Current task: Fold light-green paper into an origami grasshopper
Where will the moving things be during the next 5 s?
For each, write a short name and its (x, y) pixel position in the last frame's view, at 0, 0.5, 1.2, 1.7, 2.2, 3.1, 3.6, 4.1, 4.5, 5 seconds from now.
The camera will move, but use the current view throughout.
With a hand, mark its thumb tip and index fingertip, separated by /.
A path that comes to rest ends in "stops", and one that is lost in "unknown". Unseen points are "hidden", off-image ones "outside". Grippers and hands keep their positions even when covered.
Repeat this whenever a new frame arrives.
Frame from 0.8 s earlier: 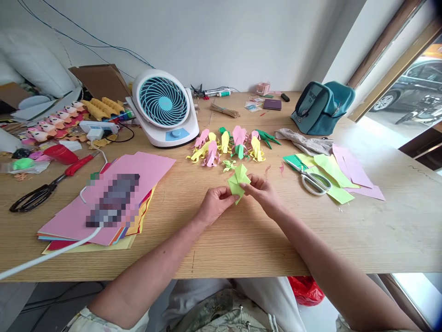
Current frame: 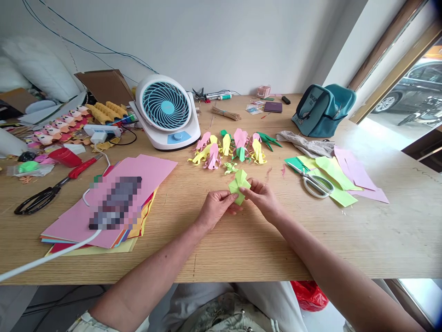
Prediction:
folded light-green origami paper: (239, 185) (239, 186) (238, 188) (239, 187) (241, 186) (231, 173) (227, 178) (229, 179) (228, 179) (232, 178)
left hand: (242, 193)/(239, 201) (240, 191)/(237, 197) (240, 193)/(234, 195) (241, 195)/(235, 198) (244, 198)/(236, 201) (237, 191)/(231, 196) (234, 188)/(223, 198) (236, 189)/(225, 201) (234, 187)/(226, 198) (231, 186)/(228, 191)
right hand: (241, 188)/(245, 193) (239, 191)/(245, 193) (239, 188)/(244, 192) (239, 190)/(246, 193) (243, 186)/(247, 192) (232, 197)/(236, 196) (230, 200)/(236, 204) (229, 200)/(239, 204) (229, 201)/(239, 205) (234, 196)/(243, 203)

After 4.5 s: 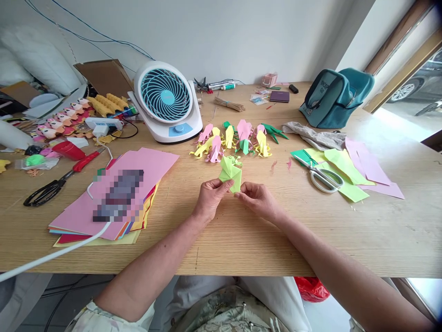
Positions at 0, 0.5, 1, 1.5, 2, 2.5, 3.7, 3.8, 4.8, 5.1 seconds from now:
folded light-green origami paper: (231, 172) (235, 172) (233, 177) (243, 188) (245, 185) (251, 193) (237, 188) (237, 188) (234, 198) (234, 198)
left hand: (237, 181)/(228, 192) (234, 180)/(231, 186) (236, 182)/(230, 188) (232, 188)/(239, 185) (230, 184)/(233, 167) (245, 198)/(237, 203) (243, 191)/(240, 190) (243, 191)/(240, 189) (242, 189)/(237, 190) (241, 185)/(241, 186)
right hand: (231, 195)/(242, 200) (237, 191)/(246, 197) (234, 194)/(243, 199) (250, 177)/(241, 182) (248, 185)/(246, 174) (250, 187)/(249, 176) (240, 192)/(247, 195) (241, 191)/(247, 195) (239, 196)/(245, 201) (246, 185)/(247, 189)

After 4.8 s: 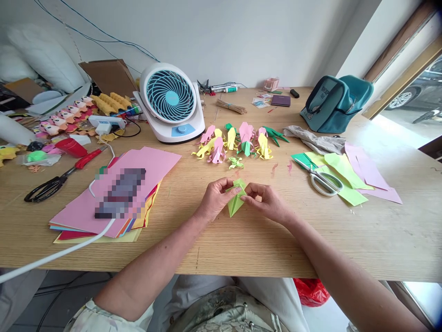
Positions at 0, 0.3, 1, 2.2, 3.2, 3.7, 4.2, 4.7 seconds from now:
folded light-green origami paper: (236, 198) (236, 199) (233, 203) (241, 187) (238, 188) (241, 193) stops
right hand: (240, 197)/(247, 202) (248, 186)/(249, 190) (247, 193)/(247, 193) (249, 190)/(252, 184) (248, 188)/(250, 184) (247, 189)/(249, 190) (246, 193)/(246, 187) (242, 191)/(246, 189)

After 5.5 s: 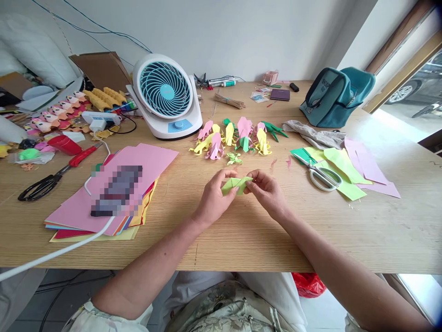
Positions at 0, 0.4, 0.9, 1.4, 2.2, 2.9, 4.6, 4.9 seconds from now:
folded light-green origami paper: (235, 185) (237, 200) (240, 207) (242, 211) (240, 211) (238, 209) (232, 208) (229, 205)
left hand: (238, 187)/(238, 178) (237, 197)/(241, 196) (236, 202)/(240, 204) (238, 204)/(240, 207) (234, 208)/(239, 211) (233, 212)/(236, 216) (229, 221)/(238, 210) (229, 224)/(241, 210)
right hand: (244, 180)/(247, 182) (246, 198)/(245, 197) (249, 205)/(247, 203) (249, 207)/(249, 207) (250, 210)/(247, 215) (256, 219)/(246, 218) (255, 223)/(251, 220) (256, 225)/(248, 218)

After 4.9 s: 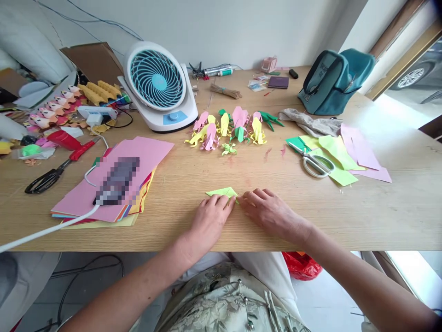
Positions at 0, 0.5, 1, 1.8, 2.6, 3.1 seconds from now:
folded light-green origami paper: (223, 193) (226, 193) (239, 200) (232, 199) stops
left hand: (223, 210)/(234, 198) (231, 207)/(239, 201) (234, 201)/(236, 202) (232, 198)/(235, 198) (229, 197)/(231, 201) (221, 203)/(235, 198)

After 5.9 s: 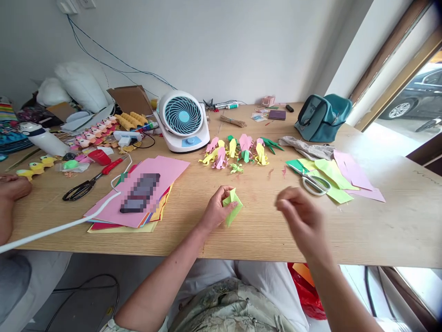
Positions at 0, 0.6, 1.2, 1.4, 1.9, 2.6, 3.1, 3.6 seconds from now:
folded light-green origami paper: (233, 206) (238, 209) (243, 208) (243, 207) (243, 208) (242, 208) (243, 208) (240, 209)
left hand: (239, 203)/(234, 192) (245, 206)/(236, 193) (243, 205)/(240, 187) (240, 202)/(239, 187) (237, 200)/(237, 191) (237, 198)/(237, 187) (242, 204)/(243, 195) (237, 203)/(238, 202)

